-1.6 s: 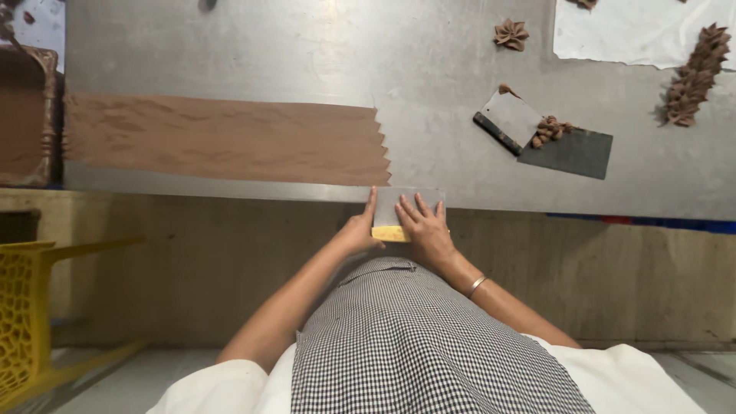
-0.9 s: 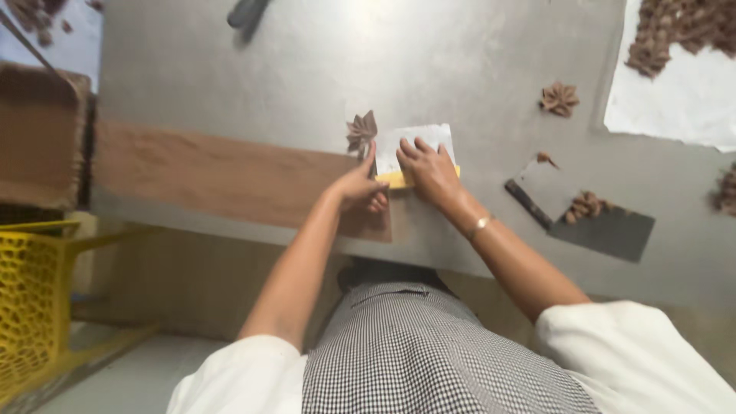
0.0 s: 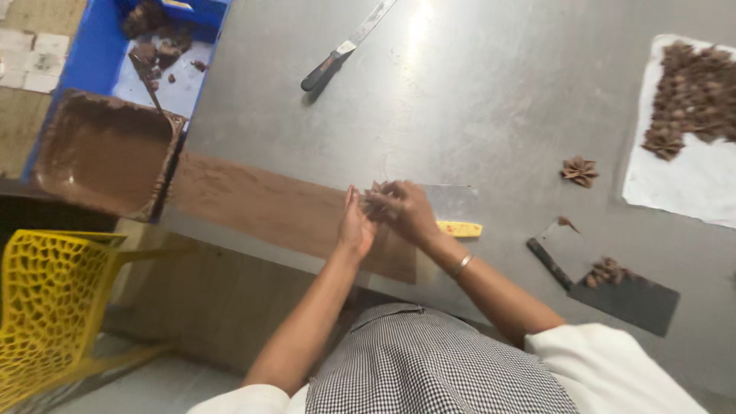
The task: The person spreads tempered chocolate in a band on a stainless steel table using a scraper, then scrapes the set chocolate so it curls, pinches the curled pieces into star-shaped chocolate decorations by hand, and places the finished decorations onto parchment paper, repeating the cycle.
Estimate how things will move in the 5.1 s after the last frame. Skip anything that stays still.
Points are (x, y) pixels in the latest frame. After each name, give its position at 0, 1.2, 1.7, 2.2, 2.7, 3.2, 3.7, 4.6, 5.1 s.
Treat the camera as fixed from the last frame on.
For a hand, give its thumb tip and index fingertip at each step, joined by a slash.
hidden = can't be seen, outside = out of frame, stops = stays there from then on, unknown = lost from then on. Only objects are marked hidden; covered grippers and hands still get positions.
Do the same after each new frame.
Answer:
yellow-handled metal scraper: (449, 210) (449, 210) (449, 210) (449, 210) (449, 210) (445, 193) (444, 157) stops
black-handled metal scraper: (560, 253) (560, 253) (560, 253) (560, 253) (560, 253) (560, 253) (491, 267) (476, 289) (472, 289)
dark flat rectangular scraper: (627, 299) (627, 299) (627, 299) (627, 299) (627, 299) (627, 299) (627, 299) (590, 295) (518, 252)
star-shaped chocolate decoration: (377, 202) (364, 237) (377, 231) (453, 207) (564, 185) (577, 179) stops
clump of chocolate scraps: (606, 273) (606, 273) (606, 273) (606, 273) (606, 273) (606, 273) (606, 273) (597, 284) (533, 249)
left hand: (356, 190)/(359, 178) (353, 241)/(322, 197) (367, 235)/(345, 194) (434, 206)/(415, 167) (436, 221)/(427, 188) (428, 228)/(450, 203) (406, 234)/(423, 216) (406, 288)/(429, 269) (431, 307)/(461, 300)
right hand: (381, 213)/(375, 190) (377, 244)/(377, 225) (382, 239)/(385, 222) (445, 216)/(444, 206) (546, 193)/(550, 192) (573, 211)/(590, 205) (462, 275)/(467, 268) (611, 326)/(608, 304) (532, 265)/(534, 266)

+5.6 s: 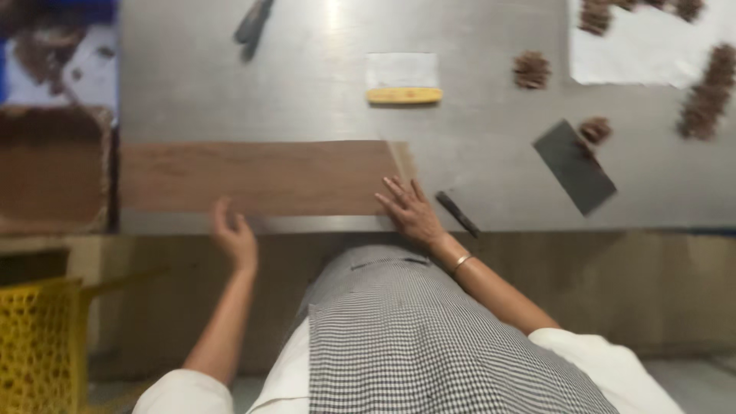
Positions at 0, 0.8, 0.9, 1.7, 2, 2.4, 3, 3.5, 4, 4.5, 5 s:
left hand: (240, 212)/(222, 196) (180, 245)/(172, 253) (182, 249)/(175, 258) (186, 250)/(177, 260) (201, 249)/(194, 259) (202, 250)/(195, 262) (191, 251)/(181, 263) (198, 249)/(190, 263) (192, 247)/(183, 259) (200, 250)/(189, 263) (183, 234)/(176, 245)
right hand: (392, 208)/(381, 188) (270, 215)/(234, 189) (319, 211)/(292, 182) (317, 186)/(301, 150) (284, 174)/(268, 143) (237, 196)/(223, 160) (147, 226)/(140, 184) (370, 204)/(377, 165) (265, 176)/(258, 148) (177, 176)/(171, 136) (401, 237)/(403, 199)

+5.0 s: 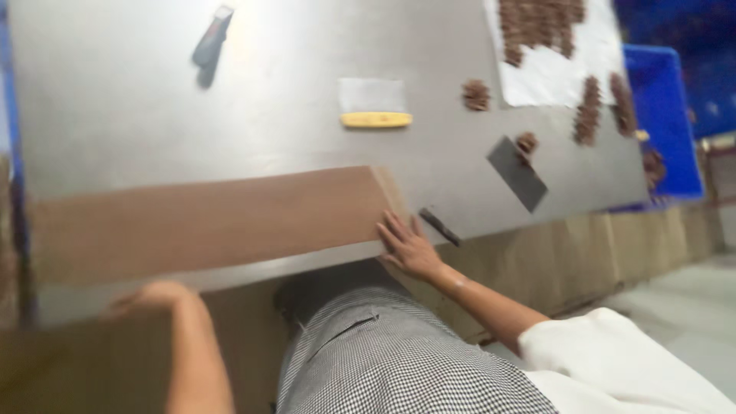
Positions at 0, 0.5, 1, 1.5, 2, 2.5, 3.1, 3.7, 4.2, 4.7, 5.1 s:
black-handled metal scraper: (446, 219) (449, 225) (439, 218) (408, 259) (415, 246) (411, 236) (400, 230) (397, 207) (394, 193) (405, 118) (347, 66)
left hand: (110, 299)/(98, 315) (147, 291)/(134, 297) (369, 241)/(370, 222) (368, 270)/(375, 254) (378, 249)/(384, 237) (373, 239)/(378, 227) (362, 232)/(367, 219) (359, 213)/(363, 200) (358, 194)/(363, 181) (243, 294)/(226, 271) (263, 369)/(233, 353)
right hand: (379, 258)/(378, 219) (430, 239)/(417, 219) (411, 237)/(414, 208) (385, 273)/(384, 244) (390, 261)/(391, 230) (387, 248)/(385, 220) (378, 242)/(373, 212) (370, 216)/(364, 191) (365, 193)/(359, 170) (394, 127)/(388, 112) (329, 73)/(323, 46)

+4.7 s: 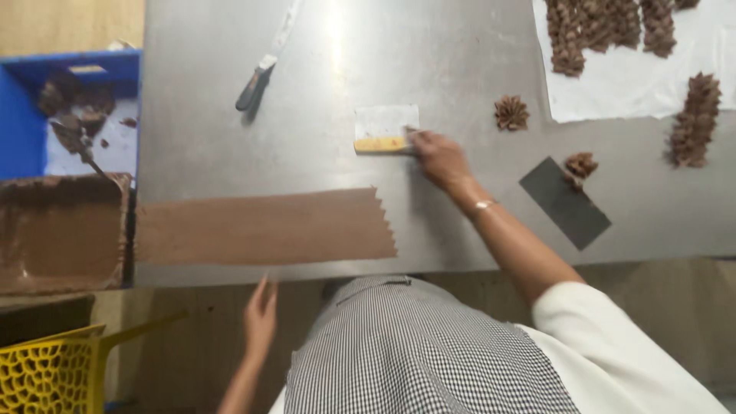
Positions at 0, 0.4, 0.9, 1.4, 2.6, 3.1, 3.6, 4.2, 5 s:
yellow-handled metal scraper: (385, 129) (385, 129) (445, 211) (428, 288) (374, 199) (383, 189) (383, 189) (383, 189) (357, 126)
black-handled metal scraper: (416, 140) (375, 95) (421, 69) stops
star-shaped chocolate decoration: hidden hidden hidden hidden (351, 184) (373, 174) (404, 178) (487, 149) (512, 128)
left hand: (275, 291)/(265, 269) (291, 359)/(271, 340) (321, 318)/(301, 291) (412, 312)/(388, 253) (375, 219)/(348, 194) (361, 180)/(333, 164) (393, 187)/(373, 167) (376, 184)/(369, 172) (345, 149)/(351, 120)
right hand: (416, 148)/(410, 135) (367, 101)/(362, 77) (430, 244)/(431, 216) (417, 312)/(415, 277) (374, 201)/(363, 171) (376, 181)/(376, 176) (406, 185)/(400, 181) (481, 150)/(483, 149) (401, 96)/(396, 78)

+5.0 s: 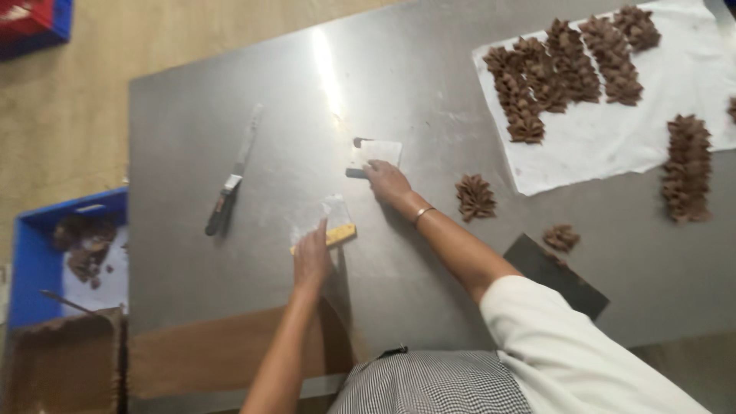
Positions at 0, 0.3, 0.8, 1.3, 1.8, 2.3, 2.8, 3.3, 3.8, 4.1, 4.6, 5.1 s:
black-handled metal scraper: (375, 159) (398, 246) (433, 305) (421, 322) (426, 321) (458, 343) (403, 376) (401, 376) (397, 364) (391, 357) (384, 329) (367, 320)
dark flat rectangular scraper: (558, 278) (558, 278) (546, 306) (481, 324) (490, 270) stops
left hand: (321, 243)/(323, 214) (342, 329)/(335, 302) (425, 347)/(448, 317) (410, 363)/(417, 350) (328, 400)/(322, 396) (323, 399)/(322, 396) (370, 388)/(376, 367) (365, 388)/(373, 369) (364, 368)/(374, 351) (360, 357)/(370, 341) (347, 335)/(358, 321) (338, 320)/(346, 305)
right hand: (369, 182)/(361, 166) (406, 265)/(397, 259) (507, 329)/(535, 289) (511, 324)/(491, 292) (434, 279)/(442, 258) (448, 360)/(432, 332) (383, 386)/(380, 359) (384, 385)/(382, 359) (383, 369)/(378, 344) (377, 357)/(372, 334) (362, 332)/(358, 311) (350, 316)/(344, 295)

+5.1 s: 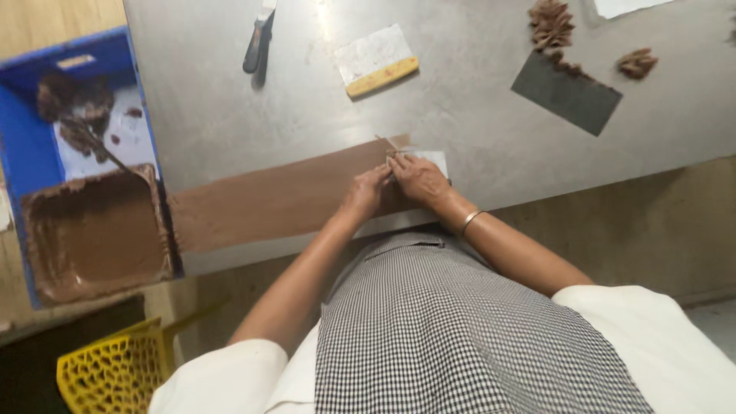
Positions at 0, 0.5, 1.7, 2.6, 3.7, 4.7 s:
yellow-handled metal scraper: (377, 61) (377, 61) (487, 214) (449, 194) (387, 133) (384, 133)
black-handled metal scraper: (419, 169) (416, 133) (514, 95) stops
star-shaped chocolate decoration: hidden hidden hidden (412, 187) (372, 123) (567, 42)
left hand: (388, 171)/(395, 157) (382, 142)/(387, 130) (449, 262)/(415, 207) (434, 230)/(396, 190) (362, 137)/(337, 126) (416, 137)/(407, 112)
right hand: (399, 168)/(391, 149) (396, 127)/(392, 117) (485, 242)/(469, 218) (442, 210)/(428, 188) (386, 130)/(380, 126) (561, 44)/(560, 46)

